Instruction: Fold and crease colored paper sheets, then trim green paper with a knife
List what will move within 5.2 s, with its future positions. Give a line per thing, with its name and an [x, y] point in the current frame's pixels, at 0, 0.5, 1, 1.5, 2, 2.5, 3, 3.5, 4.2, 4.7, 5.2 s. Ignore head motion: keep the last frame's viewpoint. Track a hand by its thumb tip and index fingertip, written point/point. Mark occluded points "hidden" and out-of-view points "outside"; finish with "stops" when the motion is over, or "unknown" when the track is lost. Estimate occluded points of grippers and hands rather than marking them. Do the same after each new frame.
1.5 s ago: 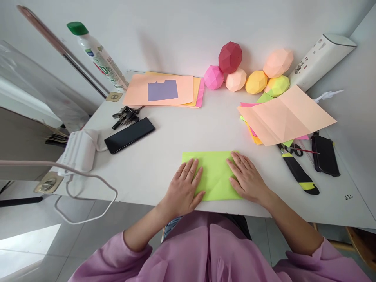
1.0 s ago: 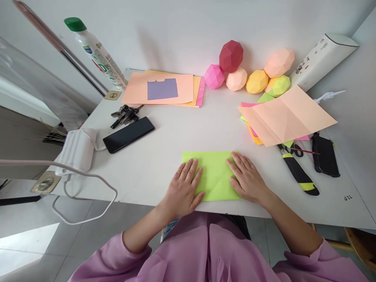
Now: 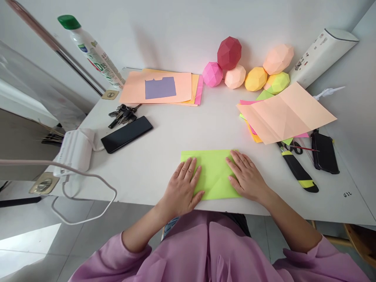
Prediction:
left hand: [204, 192]/[202, 167] [190, 181]/[198, 167] [202, 187]/[200, 168] [207, 197]/[201, 170] [207, 198]/[201, 170] [207, 198]/[201, 171] [207, 197]/[202, 170] [206, 197]/[201, 170] [207, 195]/[202, 169] [201, 191]/[201, 168] [178, 194]/[192, 189]
right hand: [230, 175]/[226, 158] [230, 175]/[225, 158] [229, 175]/[226, 158] [232, 176]/[234, 159] [247, 180]/[247, 163] [224, 186]/[226, 167] [224, 187]/[227, 168] [219, 190]/[225, 170] [239, 191]/[250, 170] [234, 192]/[240, 172] [224, 198]/[215, 187]

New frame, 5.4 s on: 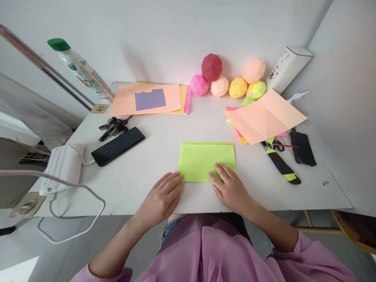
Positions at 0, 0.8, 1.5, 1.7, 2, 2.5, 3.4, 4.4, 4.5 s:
left hand: [178, 194]/[188, 186] [173, 180]/[179, 185] [176, 181]/[183, 183] [176, 181]/[183, 183] [173, 183]/[183, 182] [170, 180]/[180, 181] [171, 180]/[180, 185] [174, 182]/[181, 184] [174, 182]/[181, 185]
right hand: [215, 186]/[210, 175] [194, 187]/[186, 179] [198, 186]/[193, 180] [212, 186]/[207, 181] [234, 186]/[228, 183] [224, 185]/[217, 184] [196, 183]/[190, 180] [245, 185]/[237, 182] [245, 186]/[238, 184]

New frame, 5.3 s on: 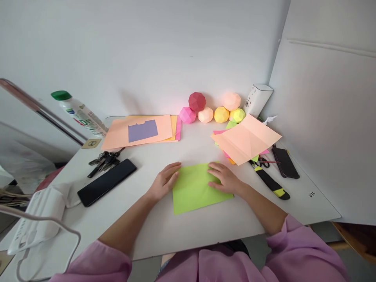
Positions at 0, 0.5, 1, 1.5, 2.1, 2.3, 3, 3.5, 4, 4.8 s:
lime green paper sheet: [199, 187] [199, 184] [198, 185] [196, 185] [196, 170] [197, 168] [181, 190] [172, 193] [168, 194] [169, 195]
black and yellow utility knife: [269, 180] [269, 180] [269, 180] [269, 180] [269, 180] [269, 180] [269, 180] [269, 180] [269, 180] [233, 174]
left hand: [180, 173]/[184, 168] [186, 195]/[189, 173] [182, 184]/[184, 169] [166, 174]/[178, 165] [159, 174]/[163, 173] [165, 171]/[167, 170] [160, 167]/[156, 162] [196, 200]/[200, 180] [195, 186]/[197, 170] [195, 186]/[196, 170]
right hand: [207, 183]/[205, 172] [209, 188]/[207, 166] [208, 189]/[205, 170] [209, 186]/[206, 187] [223, 160]/[221, 164] [223, 161]/[220, 164] [210, 178]/[208, 170] [204, 189]/[201, 181] [230, 181]/[227, 178] [245, 171]/[234, 178]

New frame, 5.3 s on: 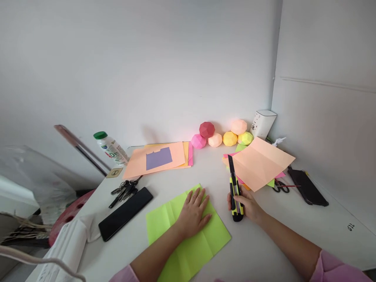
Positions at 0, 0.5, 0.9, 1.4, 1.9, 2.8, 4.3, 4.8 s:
black and yellow utility knife: [235, 194] [239, 204] [240, 204] [239, 205] [239, 205] [239, 205] [275, 254] [274, 254]
right hand: [233, 196]/[234, 193] [236, 188]/[232, 192] [235, 188]/[233, 194] [234, 188]/[234, 193] [234, 189]/[232, 193] [233, 189]/[231, 193] [270, 258]/[259, 246] [267, 259]/[258, 246]

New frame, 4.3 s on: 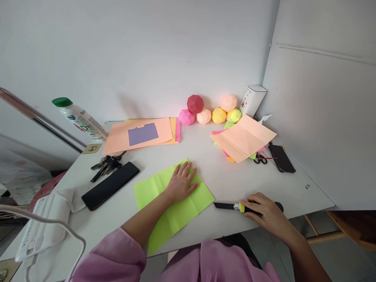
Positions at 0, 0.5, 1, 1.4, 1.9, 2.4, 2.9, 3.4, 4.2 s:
black and yellow utility knife: [250, 208] [249, 208] [245, 214] [239, 219] [235, 217] [236, 215] [233, 211] [233, 206] [229, 195]
left hand: [198, 183]/[197, 169] [198, 183]/[197, 169] [197, 183]/[197, 173] [207, 185]/[196, 173] stops
right hand: [246, 210]/[238, 203] [244, 211]/[237, 203] [239, 215]/[234, 206] [236, 219]/[230, 208] [231, 218]/[226, 206] [232, 216]/[227, 205] [231, 212]/[226, 202] [230, 207]/[224, 197] [226, 197]/[220, 188]

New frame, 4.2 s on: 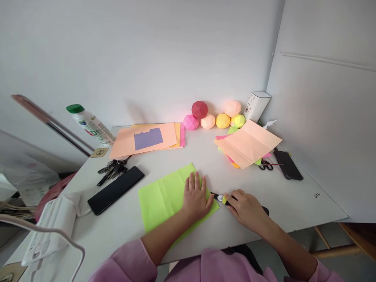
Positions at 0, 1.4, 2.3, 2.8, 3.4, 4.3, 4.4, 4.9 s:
black and yellow utility knife: [234, 202] [228, 189] [222, 181] [219, 177] [218, 170] [232, 171] stops
left hand: [213, 194]/[204, 177] [206, 188]/[199, 172] [209, 191]/[197, 169] [209, 191]/[196, 168] [208, 191]/[196, 168] [191, 174]/[184, 166] [191, 174]/[183, 165] [193, 175]/[186, 167]
right hand: [231, 204]/[225, 195] [225, 192]/[220, 184] [217, 183]/[213, 176] [215, 179]/[212, 173] [214, 172]/[212, 166] [206, 189]/[201, 183] [207, 189]/[201, 182] [202, 192]/[201, 181]

